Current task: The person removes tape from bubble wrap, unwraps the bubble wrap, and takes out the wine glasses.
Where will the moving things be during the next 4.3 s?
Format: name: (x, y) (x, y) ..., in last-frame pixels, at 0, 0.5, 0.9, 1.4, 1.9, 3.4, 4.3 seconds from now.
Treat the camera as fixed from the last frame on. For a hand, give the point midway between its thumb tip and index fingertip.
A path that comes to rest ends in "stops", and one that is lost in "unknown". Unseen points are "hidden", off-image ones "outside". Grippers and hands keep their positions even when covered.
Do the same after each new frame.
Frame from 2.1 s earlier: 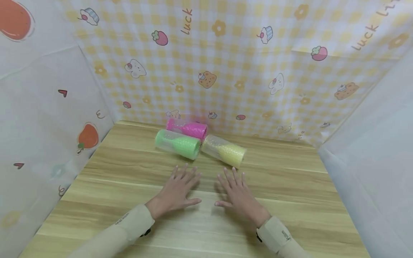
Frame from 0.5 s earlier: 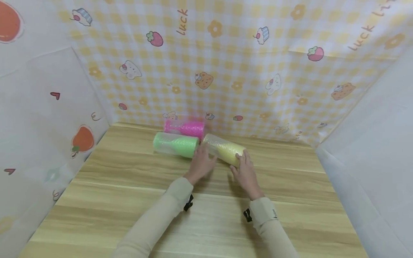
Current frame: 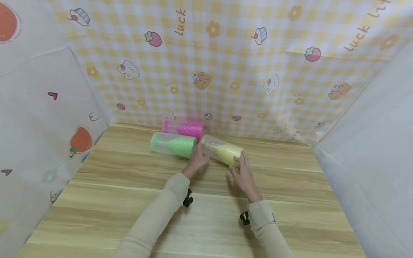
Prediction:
yellow plastic wine glass: (225, 152) (225, 155) (224, 163) (213, 174) (198, 183) (194, 185) (204, 190)
clear bubble wrap sheet: (221, 150) (221, 154) (220, 163) (208, 175) (193, 187) (193, 192) (203, 197)
left hand: (204, 145) (203, 150) (199, 162) (183, 178) (167, 191) (180, 192) (190, 183)
right hand: (230, 163) (231, 163) (232, 167) (224, 175) (213, 180) (199, 187) (214, 183)

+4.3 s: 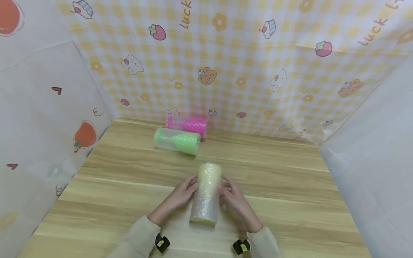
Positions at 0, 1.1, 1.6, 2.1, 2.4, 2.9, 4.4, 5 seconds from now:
yellow plastic wine glass: (207, 188) (208, 195) (210, 195) stops
clear bubble wrap sheet: (206, 195) (208, 203) (210, 203) stops
left hand: (194, 180) (212, 184) (216, 185) stops
right hand: (218, 181) (213, 187) (213, 190) (213, 192) (213, 191) (215, 189) (222, 175) (224, 176)

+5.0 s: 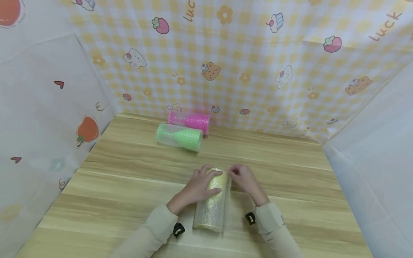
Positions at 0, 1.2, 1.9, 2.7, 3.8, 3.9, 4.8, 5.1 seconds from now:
right hand: (227, 174) (236, 175) (228, 168) (227, 175) (215, 163) (214, 161) (224, 171) (223, 183)

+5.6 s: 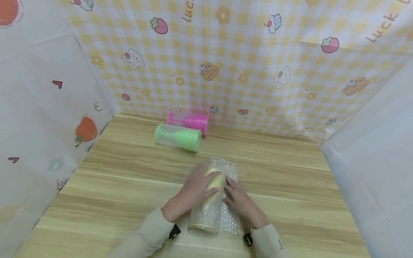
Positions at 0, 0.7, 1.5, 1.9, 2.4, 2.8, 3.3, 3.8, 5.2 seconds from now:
yellow plastic wine glass: (210, 193) (207, 192) (208, 195) (208, 195) (198, 192) (196, 191) (184, 193) stops
clear bubble wrap sheet: (214, 199) (218, 201) (214, 200) (212, 198) (205, 197) (201, 196) (196, 196) (197, 196) (192, 194)
left hand: (218, 184) (219, 200) (215, 189) (196, 182) (180, 175) (166, 176) (154, 184) (165, 187) (165, 188)

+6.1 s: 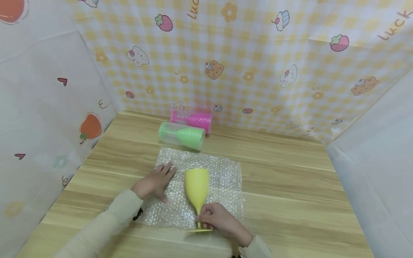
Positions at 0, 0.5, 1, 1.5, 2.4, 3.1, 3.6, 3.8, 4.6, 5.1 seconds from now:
yellow plastic wine glass: (197, 193) (253, 160) (271, 157) (266, 157) (263, 136) (263, 131) stops
clear bubble wrap sheet: (196, 192) (196, 192) (196, 192) (196, 192) (196, 192) (196, 192) (196, 192) (195, 192) (193, 195) (206, 200)
right hand: (196, 222) (240, 179) (259, 168) (254, 178) (256, 153) (258, 154) (221, 175) (213, 189) (216, 196) (231, 210)

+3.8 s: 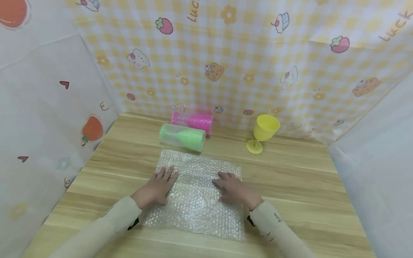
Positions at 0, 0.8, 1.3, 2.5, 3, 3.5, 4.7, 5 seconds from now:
clear bubble wrap sheet: (196, 193) (194, 196) (206, 202) (264, 199) (284, 199) (294, 191) (302, 184) (302, 184)
left hand: (169, 188) (184, 220) (191, 220) (239, 206) (256, 207) (265, 203) (270, 203) (253, 184)
right hand: (213, 190) (217, 198) (232, 212) (276, 230) (291, 233) (304, 224) unknown

